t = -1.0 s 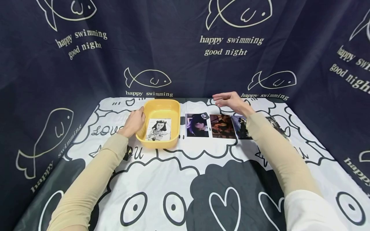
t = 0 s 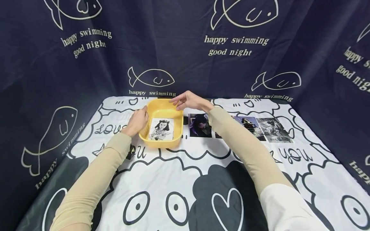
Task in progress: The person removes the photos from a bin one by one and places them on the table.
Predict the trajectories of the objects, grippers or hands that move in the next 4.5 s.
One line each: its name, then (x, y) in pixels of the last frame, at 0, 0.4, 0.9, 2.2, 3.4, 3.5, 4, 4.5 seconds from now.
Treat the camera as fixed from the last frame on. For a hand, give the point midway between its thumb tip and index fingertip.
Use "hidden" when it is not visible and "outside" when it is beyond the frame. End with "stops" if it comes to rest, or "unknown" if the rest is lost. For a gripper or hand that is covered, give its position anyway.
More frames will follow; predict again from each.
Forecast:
black-and-white photo of a woman with hair bows: (161, 129) (161, 129) (161, 129) (161, 129) (161, 125) (161, 122) (171, 113) (200, 138)
right hand: (177, 106) (170, 114) (171, 119) (169, 122) (168, 113) (169, 111) (181, 101) (207, 123)

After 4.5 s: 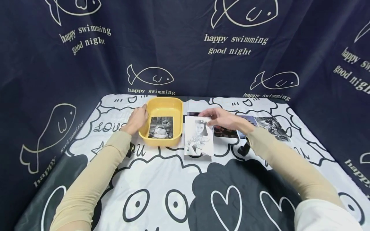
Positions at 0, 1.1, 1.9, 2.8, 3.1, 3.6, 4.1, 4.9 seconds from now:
black-and-white photo of a woman with hair bows: (199, 136) (201, 153) stops
right hand: (206, 122) (207, 138) (173, 109) (165, 116) (164, 117) (167, 117) stops

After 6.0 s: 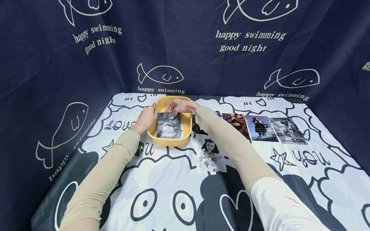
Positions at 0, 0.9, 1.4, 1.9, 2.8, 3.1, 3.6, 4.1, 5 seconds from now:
dark gray photo of a figure in a white dress: (169, 125) (173, 116) (196, 122) (229, 145) (252, 162) (253, 164) (240, 170) stops
right hand: (174, 115) (178, 102) (198, 106) (229, 127) (248, 143) (249, 143) (235, 135) (204, 106) (177, 113)

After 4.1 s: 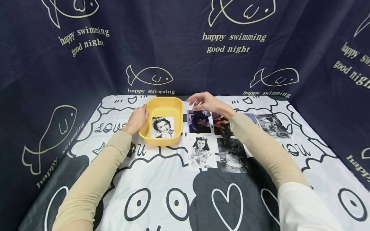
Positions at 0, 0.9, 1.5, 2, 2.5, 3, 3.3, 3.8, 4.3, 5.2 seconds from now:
black-and-white close-up portrait photo: (162, 127) (162, 127) (162, 127) (162, 127) (162, 127) (162, 127) (162, 127) (160, 125) (160, 124) (174, 113)
right hand: (193, 106) (167, 114) (168, 117) (167, 119) (168, 119) (169, 120) (169, 120) (166, 117) (166, 115) (182, 99)

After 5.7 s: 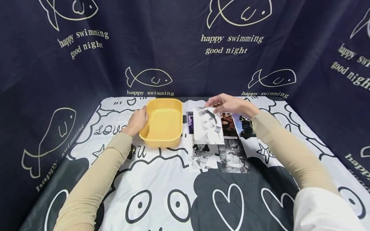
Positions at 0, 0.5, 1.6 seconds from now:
black-and-white close-up portrait photo: (208, 126) (249, 142) (261, 153)
right hand: (214, 111) (253, 126) (263, 138)

